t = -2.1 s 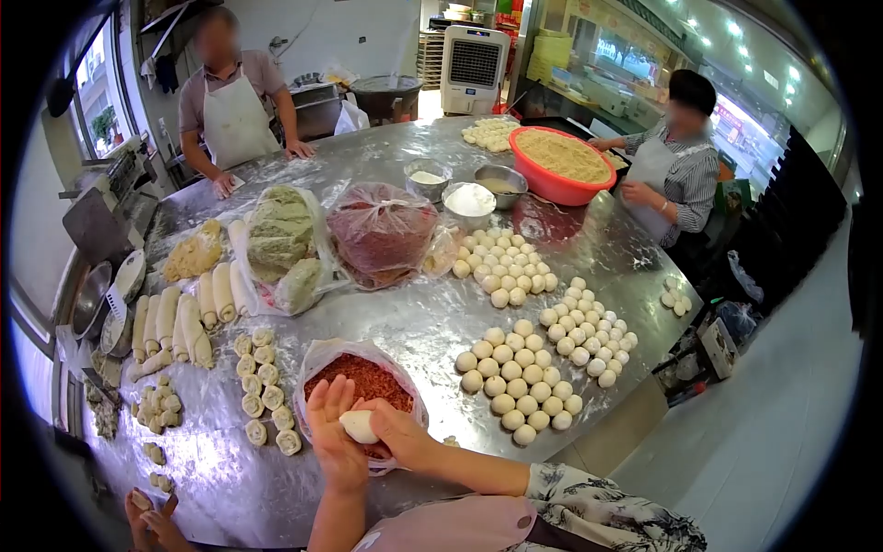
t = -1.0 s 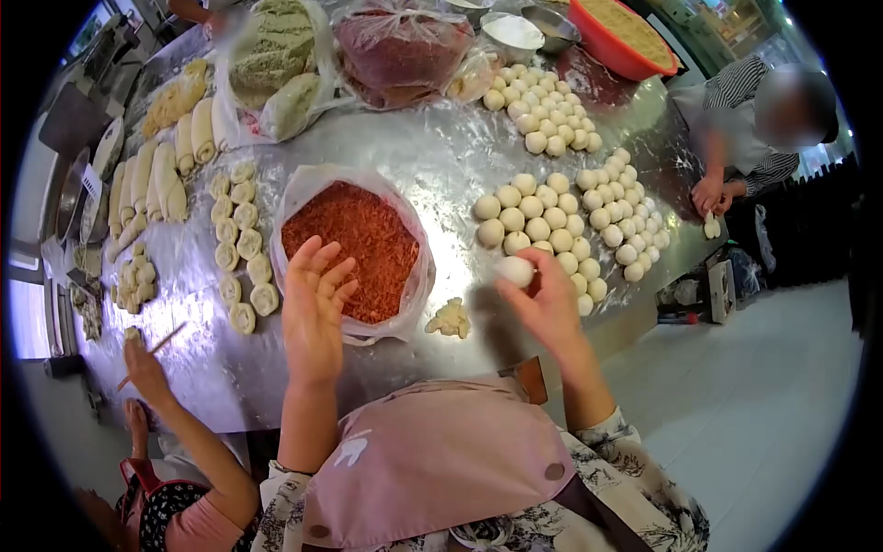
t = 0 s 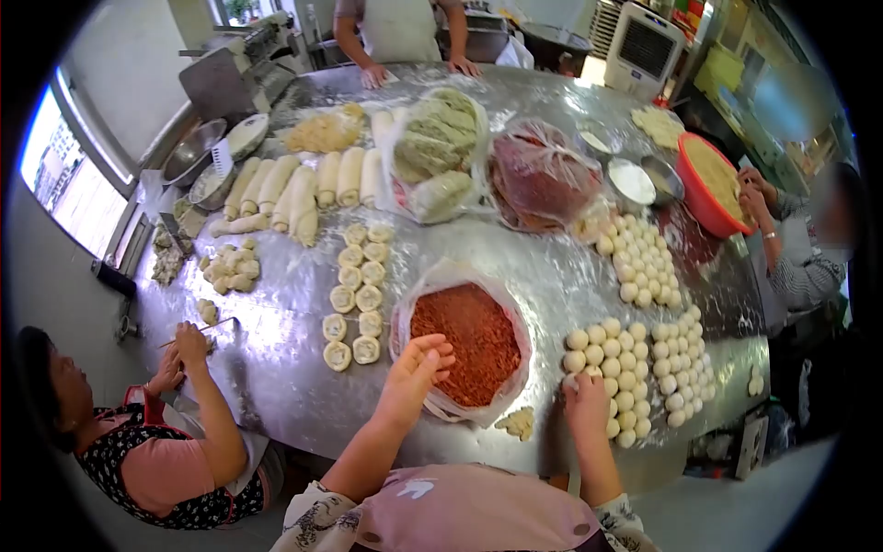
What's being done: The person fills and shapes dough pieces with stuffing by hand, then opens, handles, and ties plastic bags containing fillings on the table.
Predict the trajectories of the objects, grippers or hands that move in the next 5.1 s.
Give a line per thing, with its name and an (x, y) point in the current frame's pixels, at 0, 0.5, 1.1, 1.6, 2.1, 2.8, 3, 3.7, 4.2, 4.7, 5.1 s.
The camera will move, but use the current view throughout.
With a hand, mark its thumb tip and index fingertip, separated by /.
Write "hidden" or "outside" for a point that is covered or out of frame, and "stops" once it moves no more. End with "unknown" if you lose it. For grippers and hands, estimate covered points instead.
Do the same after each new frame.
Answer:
stuffed dough piece: (337, 356) (337, 356) (337, 356) (337, 356) (337, 356) (337, 356) (337, 356) (337, 356) (337, 356) (345, 357) (358, 346)
left hand: (434, 352)/(440, 337) (430, 344)/(414, 310) (392, 325)/(454, 318) (387, 316)/(441, 301) (421, 320)/(472, 305) (450, 330)/(458, 311) (465, 350)/(464, 326) (370, 327)/(335, 304) (340, 353)/(305, 345) (352, 354)/(337, 351) (351, 332)/(366, 325)
right hand: (569, 390)/(578, 382) (562, 341)/(583, 317) (415, 399)/(414, 345) (454, 354)/(458, 299) (436, 385)/(434, 331) (608, 290)/(613, 277) (507, 331)/(504, 322) (525, 322)/(566, 288) (448, 357)/(458, 325) (451, 377)/(464, 351) (447, 374)/(450, 350)

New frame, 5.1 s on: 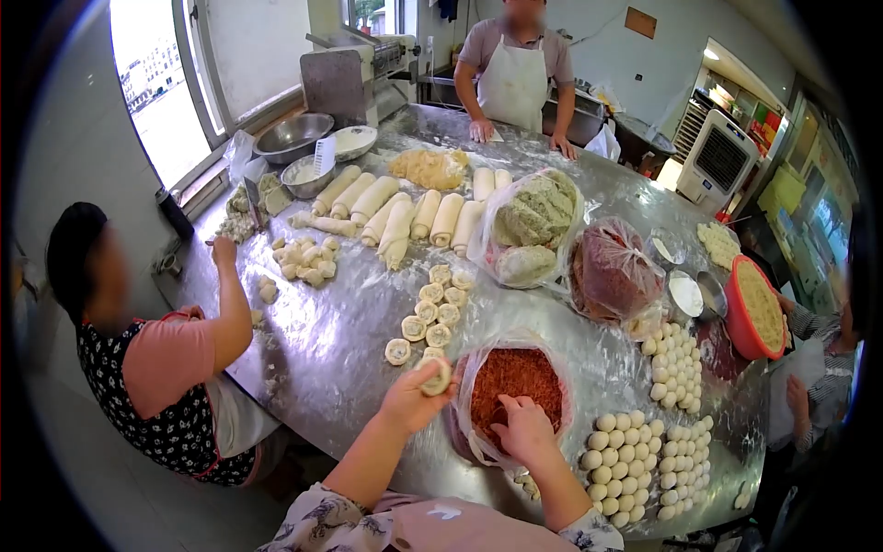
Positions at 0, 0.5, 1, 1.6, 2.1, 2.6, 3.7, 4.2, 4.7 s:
stuffed dough piece: (435, 377) (505, 398) (504, 403) (511, 400) (511, 396) (511, 392) (518, 402) (526, 405) hidden
left hand: (431, 363)/(446, 360) (514, 389)/(523, 383) (513, 400)/(519, 386) (507, 381)/(522, 386) (513, 385)/(527, 387) (510, 386)/(519, 384) (521, 389)/(532, 388) (527, 403)/(544, 394) (527, 392)/(545, 389)
right hand: (498, 423)/(507, 404) (506, 431)/(510, 422) (505, 430)/(513, 427) (536, 394)/(542, 388) (518, 406)/(516, 391) (529, 402)/(534, 395) (521, 425)/(547, 388) (522, 411)/(530, 395) (542, 396)/(546, 386)

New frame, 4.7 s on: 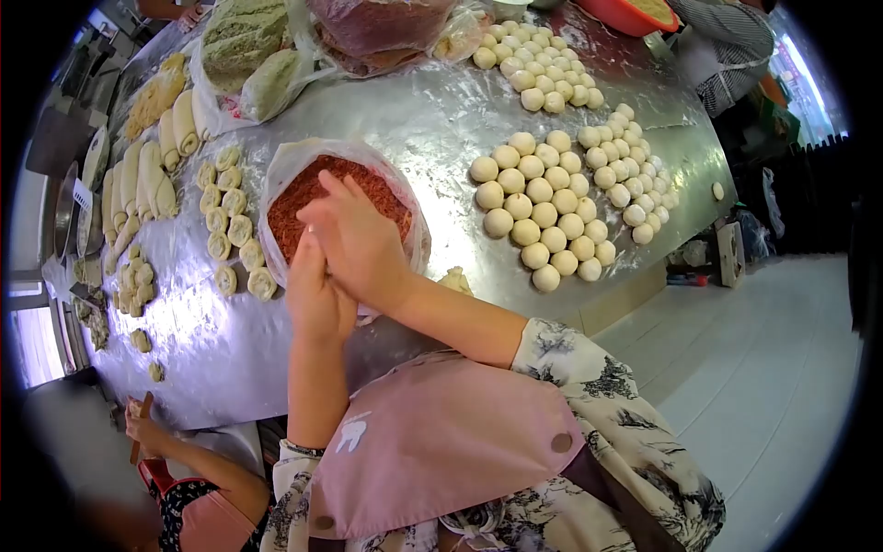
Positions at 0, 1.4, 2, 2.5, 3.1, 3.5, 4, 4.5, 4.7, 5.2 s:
stuffed dough piece: hidden hidden hidden (296, 299) (290, 311) (314, 259) (336, 278) (498, 253) (513, 252) (499, 249)
left hand: (304, 229)/(332, 203) (373, 307)/(365, 247) (351, 270)/(348, 260) (296, 273)/(307, 264) (217, 270)/(256, 308) (209, 280)/(265, 227) (262, 284)/(314, 226) (309, 273)/(307, 220) (325, 258)/(322, 224) (285, 274)/(294, 252)
right hand: (315, 223)/(313, 206) (289, 201)/(315, 169) (334, 281)/(338, 273) (408, 244)/(409, 238) (454, 282)/(447, 280) (310, 284)/(317, 242) (352, 249)/(331, 275) (486, 269)/(499, 237) (506, 265)/(515, 236) (491, 260)/(508, 243)

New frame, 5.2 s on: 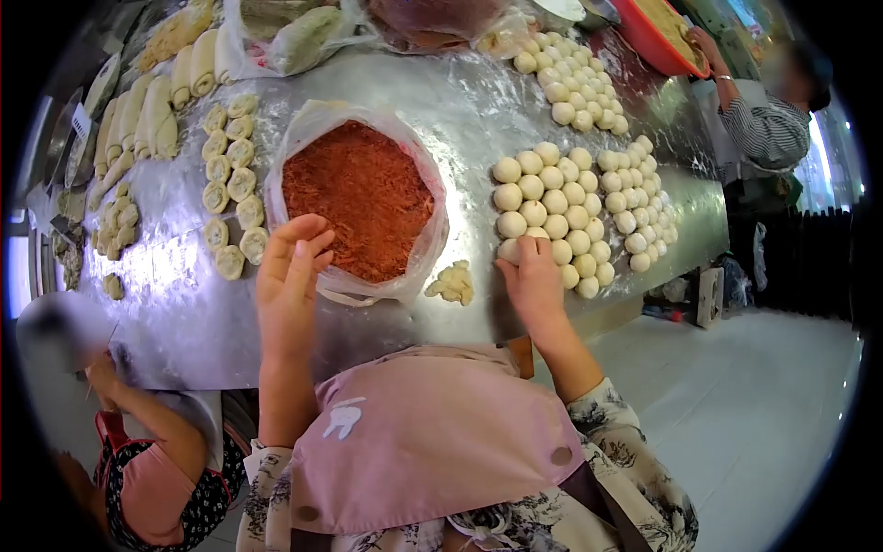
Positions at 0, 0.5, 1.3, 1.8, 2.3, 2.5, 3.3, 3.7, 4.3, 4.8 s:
small plastic bag of yellow filling: (505, 36) (505, 36) (505, 36) (505, 36) (505, 36) (506, 36) (529, 23) (483, 56) (454, 106) (465, 77)
left hand: (299, 240)/(311, 217) (270, 259)/(280, 238) (221, 278)/(221, 270) (222, 266)/(202, 262) (238, 259)/(219, 259) (241, 260)/(223, 261) (178, 225)/(162, 213) (398, 56)/(393, 22) (469, 75)/(473, 16) (475, 42)/(458, 9)
right hand: (501, 261)/(521, 248) (504, 259)/(515, 243) (504, 268)/(517, 242) (482, 239)/(499, 211) (523, 118)/(527, 110) (532, 44)/(537, 44) outside (493, 13)/(505, 15) (495, 37)/(491, 46) (520, 21)/(522, 8)

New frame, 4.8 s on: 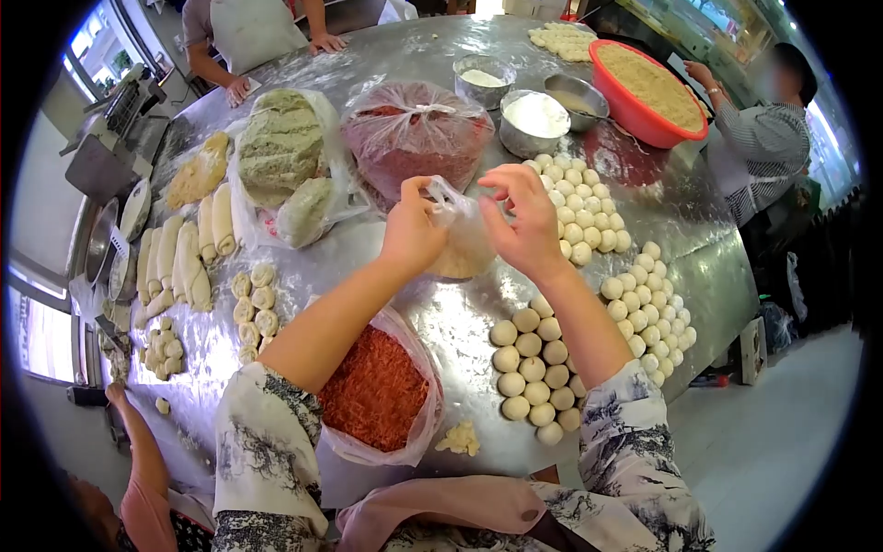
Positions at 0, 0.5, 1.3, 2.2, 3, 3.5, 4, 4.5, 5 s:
left hand: (449, 219)/(427, 184) (448, 227)/(443, 200) (443, 232)/(435, 226) (451, 241)/(446, 224) (452, 226)/(442, 218) (458, 216)/(444, 196) (446, 194)/(438, 209) (391, 186)/(395, 190) (433, 182)/(424, 182)
right hand: (476, 208)/(477, 189) (458, 205)/(474, 182) (450, 203)/(449, 203) (466, 231)/(450, 224) (472, 224)/(474, 211) (481, 206)/(483, 192) (481, 194)/(496, 209) (498, 221)/(523, 226) (509, 186)/(510, 186)

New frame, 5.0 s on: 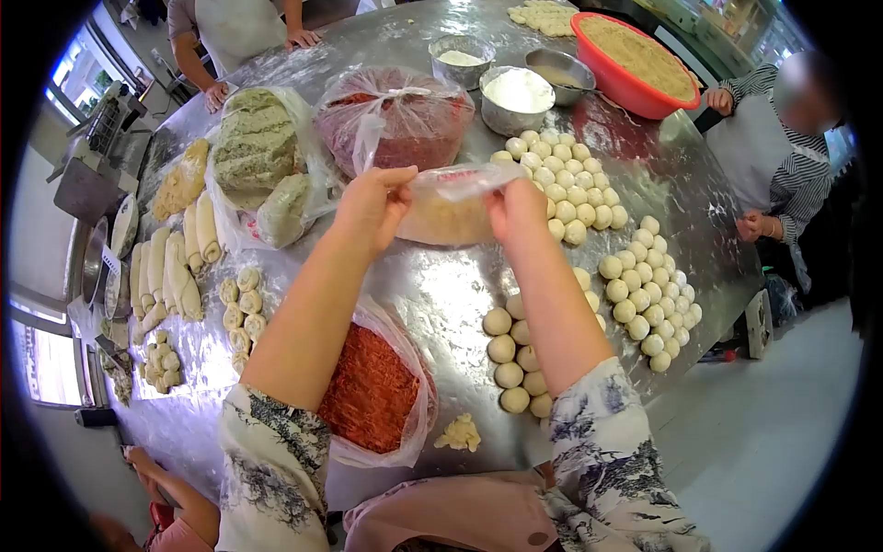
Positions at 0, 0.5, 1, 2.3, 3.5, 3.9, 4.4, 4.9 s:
small plastic bag of yellow filling: (448, 208) (436, 216) stops
stuffed dough piece: hidden hidden hidden (301, 430) (297, 439) (310, 399) (374, 329) (386, 328)
left hand: (407, 167)/(399, 168) (362, 183)/(366, 185) (421, 222)/(425, 210) (240, 426)/(231, 429) (286, 440)/(279, 432) (289, 414)/(296, 389) (344, 321)/(370, 308) (364, 324)/(380, 313)
right hand: (491, 166)/(493, 166) (518, 188)/(515, 191) (451, 215)/(447, 210) (461, 206)/(460, 196) (467, 191)/(474, 184) (432, 213)/(428, 208) (358, 344)/(353, 329) (452, 224)/(453, 214)

